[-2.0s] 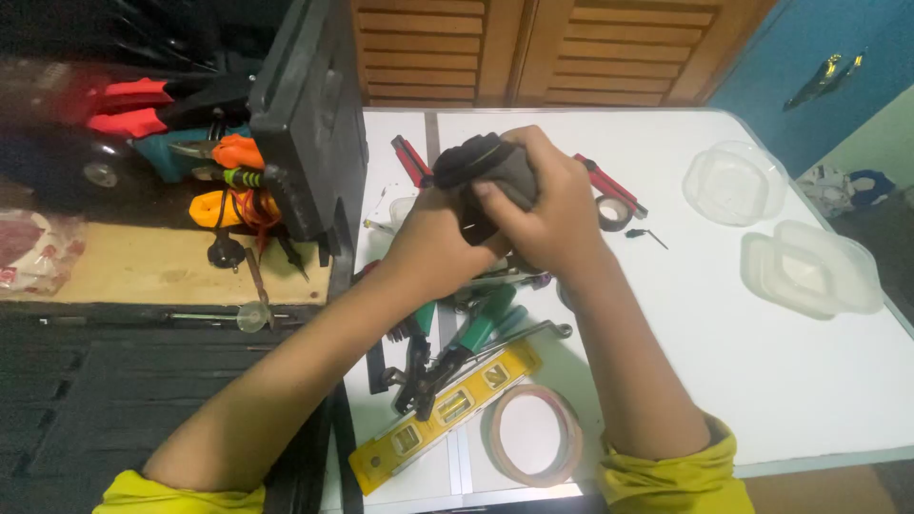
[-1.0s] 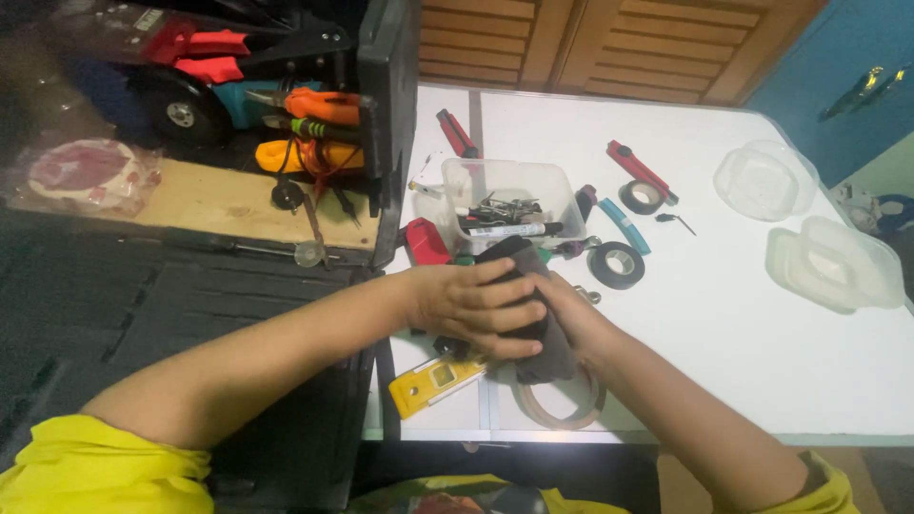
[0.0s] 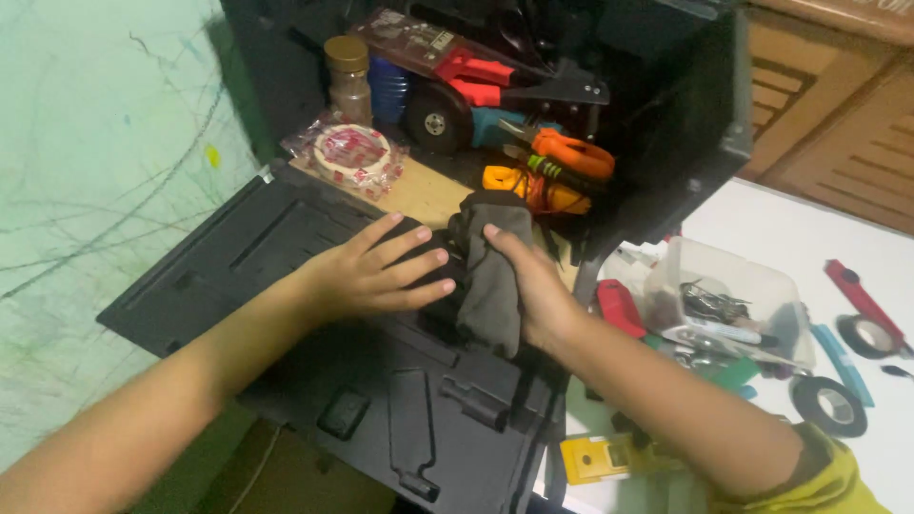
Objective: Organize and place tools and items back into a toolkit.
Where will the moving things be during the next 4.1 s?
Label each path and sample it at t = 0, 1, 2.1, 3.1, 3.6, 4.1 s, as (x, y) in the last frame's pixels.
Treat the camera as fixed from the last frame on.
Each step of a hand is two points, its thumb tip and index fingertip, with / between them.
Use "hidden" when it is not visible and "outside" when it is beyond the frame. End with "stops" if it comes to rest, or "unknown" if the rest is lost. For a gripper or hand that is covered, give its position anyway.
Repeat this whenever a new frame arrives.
dark gray cloth: (490, 274) (474, 49) (453, 102) (475, 232) (658, 351) (856, 427)
black abrasive disc: (414, 263) (405, 12) (409, 27) (363, 118) stops
beige masking tape roll: (735, 501) (735, 501) (735, 501) (735, 501) (735, 501) (708, 479)
left hand: (417, 291)/(451, 283) (417, 49)/outside (387, 53)/(395, 17) (439, 239)/(441, 225) (597, 347)/(605, 339) (708, 511)/(738, 497)
right hand: (490, 232)/(467, 238) outside/(480, 5) (458, 61)/(455, 58) (479, 189)/(468, 193) (673, 312)/(642, 311) (899, 394)/(843, 383)

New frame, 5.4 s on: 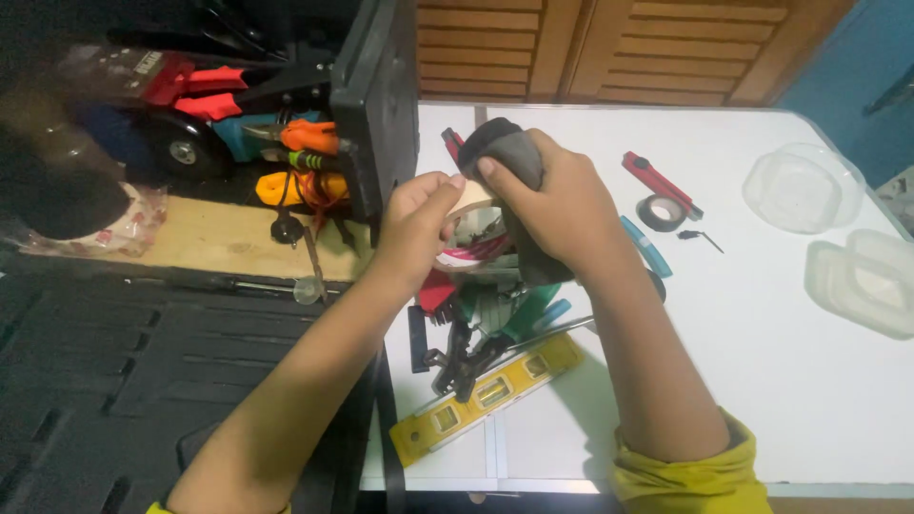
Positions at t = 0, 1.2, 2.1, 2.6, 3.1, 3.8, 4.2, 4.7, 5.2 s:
dark gray cloth: (514, 178) (469, 161) (522, 213) (509, 203) (487, 220) (583, 159) (502, 186) (532, 141) (465, 169)
beige masking tape roll: (474, 228) (468, 224) (455, 227) (466, 221) (454, 185) (470, 208) (475, 241) (497, 241) (511, 254)
left hand: (457, 179)/(457, 210) (463, 196)/(480, 195) (394, 171)/(407, 225) (407, 171)/(438, 171) (414, 171)/(459, 138) (436, 176)/(478, 153) (456, 209)/(485, 163) (526, 299)/(502, 207) (529, 284)/(537, 263)
right hand: (483, 163)/(503, 151) (481, 186)/(463, 120) (591, 207)/(518, 158) (546, 212)/(526, 154) (489, 222)/(482, 176) (657, 134)/(602, 99) (477, 213)/(508, 128) (559, 151)/(531, 111) (477, 173)/(462, 178)

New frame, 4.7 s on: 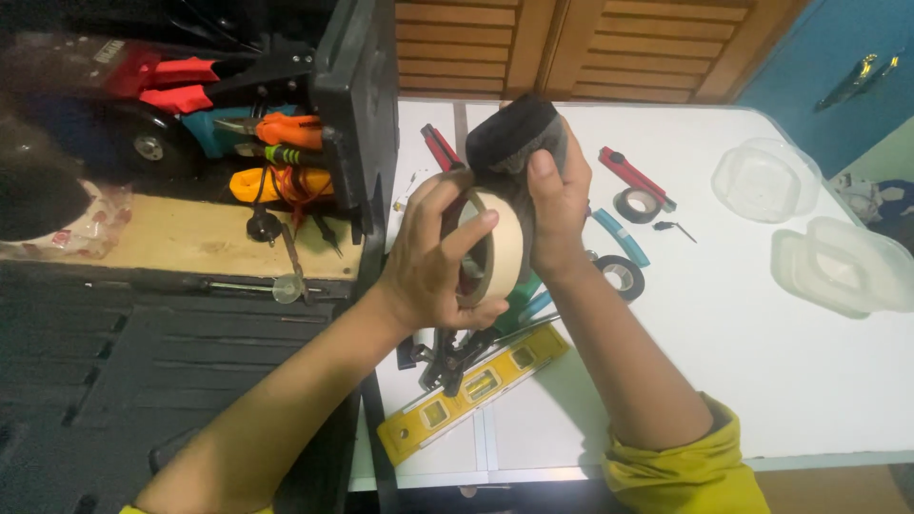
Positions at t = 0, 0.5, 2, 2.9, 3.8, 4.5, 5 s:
dark gray cloth: (517, 150) (451, 177) (541, 164) (503, 178) (567, 175) (561, 178) (537, 184)
beige masking tape roll: (486, 248) (498, 261) (472, 210) (467, 239) (468, 196) (475, 193) (466, 193)
left hand: (513, 305)/(489, 215) (515, 290)/(523, 269) (458, 253)/(488, 174) (488, 291)/(480, 191) (464, 255)/(463, 148) (469, 253)/(468, 154) (460, 249)/(457, 148)
right hand: (543, 160)/(515, 120) (463, 181)/(448, 186) (517, 207)/(511, 179) (475, 184)/(500, 101) (535, 166)/(548, 100) (528, 166)/(542, 96) (493, 197)/(517, 103)

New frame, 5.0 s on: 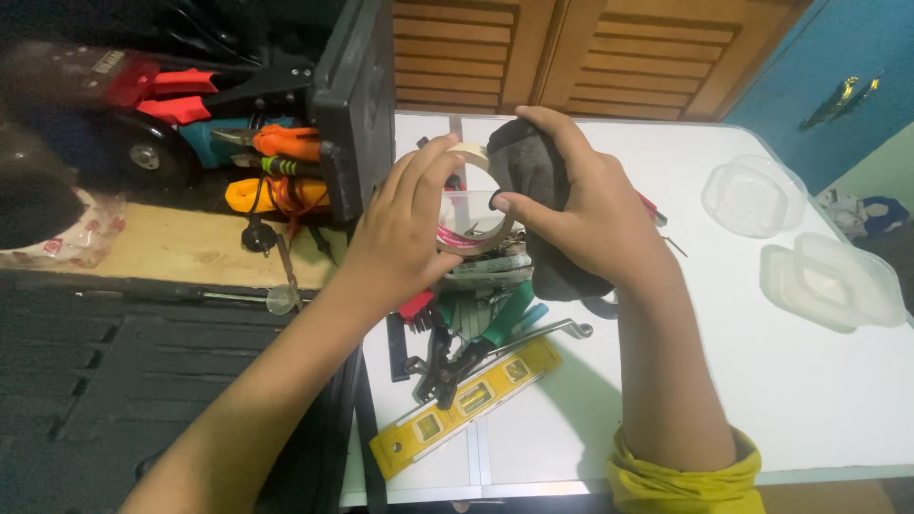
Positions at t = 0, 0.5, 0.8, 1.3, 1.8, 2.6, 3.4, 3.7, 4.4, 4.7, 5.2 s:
dark gray cloth: (540, 193) (537, 194) (551, 199) (547, 207) (454, 233) (527, 167) (548, 206) (535, 197) (534, 205) (523, 205) (544, 178)
beige masking tape roll: (468, 201) (474, 205) (491, 230) (486, 221) (427, 187) (463, 231) (508, 268) (507, 264) (503, 253) stops
left hand: (462, 257)/(459, 157) (463, 247)/(483, 163) (468, 262)/(503, 173) (458, 248)/(480, 158) (392, 170)/(462, 176) (426, 179)/(489, 215) (539, 329)/(488, 183) (526, 310)/(493, 197) (487, 276)/(497, 195) (493, 273)/(496, 191) (502, 258)/(520, 231)
right hand: (495, 206)/(519, 111) (495, 199)/(519, 111) (507, 189)/(510, 126) (495, 235)/(506, 134) (429, 237)/(438, 155) (507, 182)/(517, 117) (582, 252)/(578, 168) (570, 216)/(551, 150) (540, 209)/(529, 149) (532, 210)/(527, 151) (567, 146)/(554, 104)

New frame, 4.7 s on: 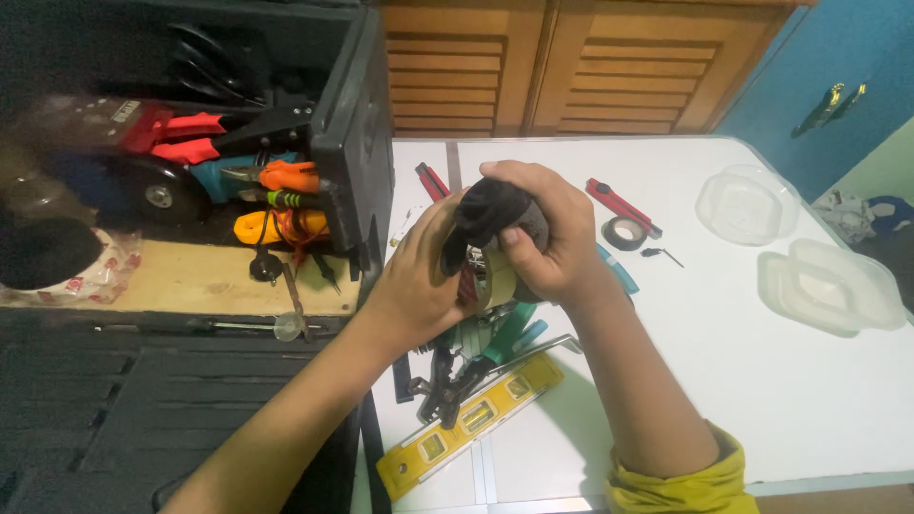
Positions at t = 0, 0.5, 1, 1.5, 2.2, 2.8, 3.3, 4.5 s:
dark gray cloth: (497, 221) (516, 195) (517, 197) (530, 193) (532, 176) (531, 179) (507, 202) (503, 200)
beige masking tape roll: (483, 266) (487, 262) (489, 265) (484, 244) (498, 245) (494, 243) (487, 247) (478, 244)
left hand: (480, 288)/(475, 210) (489, 273)/(496, 246) (482, 270)/(510, 263) (465, 258)/(528, 243) (454, 266)/(467, 253) (448, 266)/(459, 255) (448, 272)/(456, 263) (479, 296)/(484, 215)
right hand: (505, 225)/(498, 171) (534, 165)/(522, 126) (513, 180)/(505, 139) (526, 164)/(524, 125) (520, 171)/(527, 141) (521, 168)/(532, 120) (499, 229)/(495, 159) (491, 215)/(497, 165)

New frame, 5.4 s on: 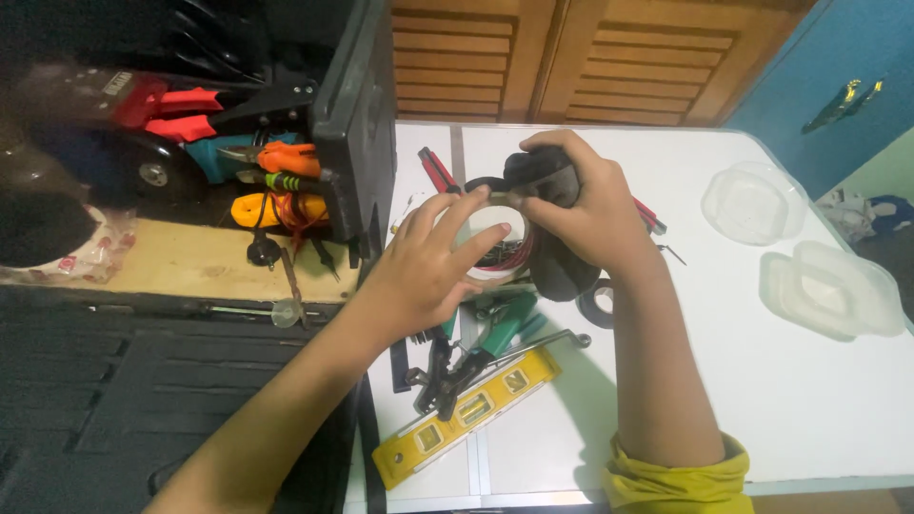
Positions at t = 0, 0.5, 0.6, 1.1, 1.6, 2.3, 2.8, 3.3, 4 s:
dark gray cloth: (551, 203) (561, 208) (558, 210) (541, 220) (543, 222) (540, 219) (551, 216) (547, 222) (551, 237)
left hand: (475, 289)/(506, 227) (483, 277)/(506, 216) (483, 278)/(504, 217) (483, 282)/(494, 223) (479, 285)/(494, 223) (479, 286)/(491, 226) (479, 270)/(502, 241) (474, 265)/(504, 241) (473, 261)/(499, 249)
right hand: (516, 204)/(528, 150) (532, 193)/(540, 146) (533, 193)/(541, 151) (514, 205)/(518, 166) (517, 204)/(519, 167) (513, 202)/(518, 164) (531, 188)/(530, 153) (520, 198)/(517, 168) (514, 222)/(503, 194)

